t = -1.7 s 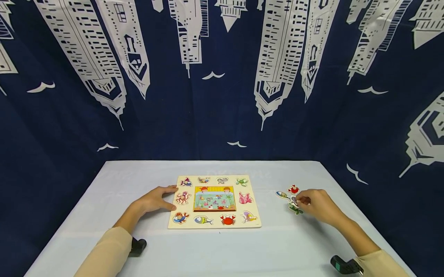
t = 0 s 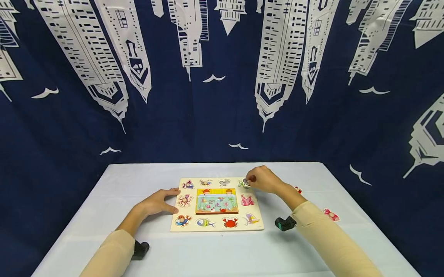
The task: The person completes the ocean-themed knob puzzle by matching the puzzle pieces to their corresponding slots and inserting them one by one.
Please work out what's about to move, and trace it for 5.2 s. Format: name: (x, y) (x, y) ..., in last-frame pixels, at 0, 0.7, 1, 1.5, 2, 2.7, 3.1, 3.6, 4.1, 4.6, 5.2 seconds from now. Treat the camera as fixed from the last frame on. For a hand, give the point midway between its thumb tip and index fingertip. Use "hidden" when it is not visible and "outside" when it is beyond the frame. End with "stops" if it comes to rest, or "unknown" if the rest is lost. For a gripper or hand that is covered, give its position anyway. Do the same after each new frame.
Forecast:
gray sea creature puzzle piece: (245, 183) (223, 183) stops
right hand: (251, 182) (229, 183) (229, 182) (228, 184) (227, 184) (227, 181) (232, 180) (242, 181) (252, 182) (258, 184) (272, 187)

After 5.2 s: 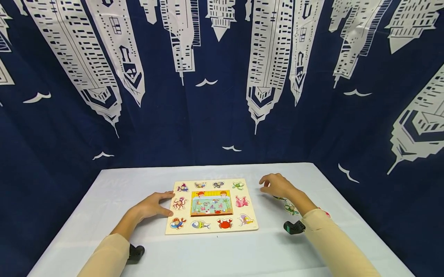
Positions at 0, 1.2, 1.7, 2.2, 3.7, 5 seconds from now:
blue and yellow fish puzzle piece: hidden (278, 198) (271, 198) (253, 198) (199, 226) (198, 226)
right hand: (265, 188) (283, 199) (275, 198) (257, 198) (204, 224) (204, 227)

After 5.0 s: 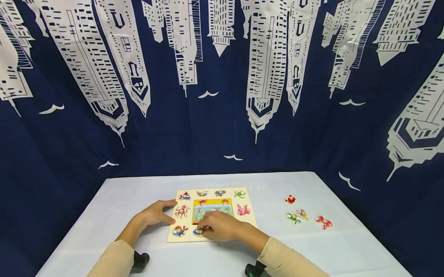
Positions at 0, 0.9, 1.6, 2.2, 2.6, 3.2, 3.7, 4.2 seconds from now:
green turtle puzzle piece: (293, 219) (293, 219) (293, 219) (292, 216) (288, 211) (277, 205) (267, 201) (254, 198)
right hand: (206, 232) (254, 212) (292, 210) (296, 217) (293, 211) (282, 204) (272, 201) (261, 198)

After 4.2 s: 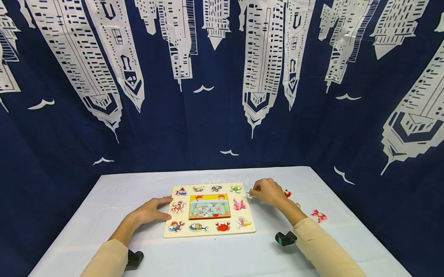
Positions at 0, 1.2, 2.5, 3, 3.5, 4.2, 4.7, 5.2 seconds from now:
green turtle puzzle piece: (250, 194) (235, 189) stops
red crab puzzle piece: (287, 193) (287, 193) (287, 193) (287, 193) (287, 194) (286, 194) (283, 194) (267, 192)
right hand: (257, 193) (241, 189) (244, 187) (257, 185) (278, 186) (291, 193) (288, 192) (272, 190)

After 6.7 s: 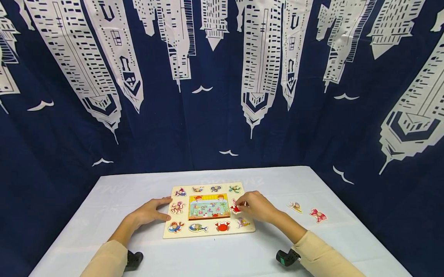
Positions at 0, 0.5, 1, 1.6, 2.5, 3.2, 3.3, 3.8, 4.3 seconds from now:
red crab puzzle piece: (236, 209) (222, 223) stops
right hand: (242, 207) (230, 222) (227, 227) (234, 220) (268, 202) (297, 205) (297, 206) (298, 207) (292, 204)

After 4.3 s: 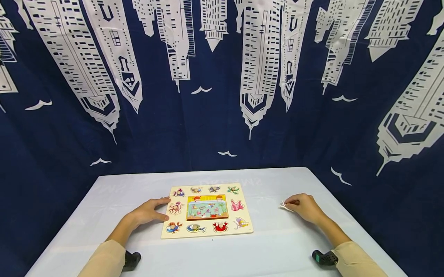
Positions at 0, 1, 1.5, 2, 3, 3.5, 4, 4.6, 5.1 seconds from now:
yellow seashell puzzle piece: (286, 206) (257, 210) (249, 216) (245, 220) (240, 223) stops
right hand: (290, 205) (261, 208) (255, 213) (250, 218) (242, 222) (242, 223) (242, 223) (256, 218) (284, 211)

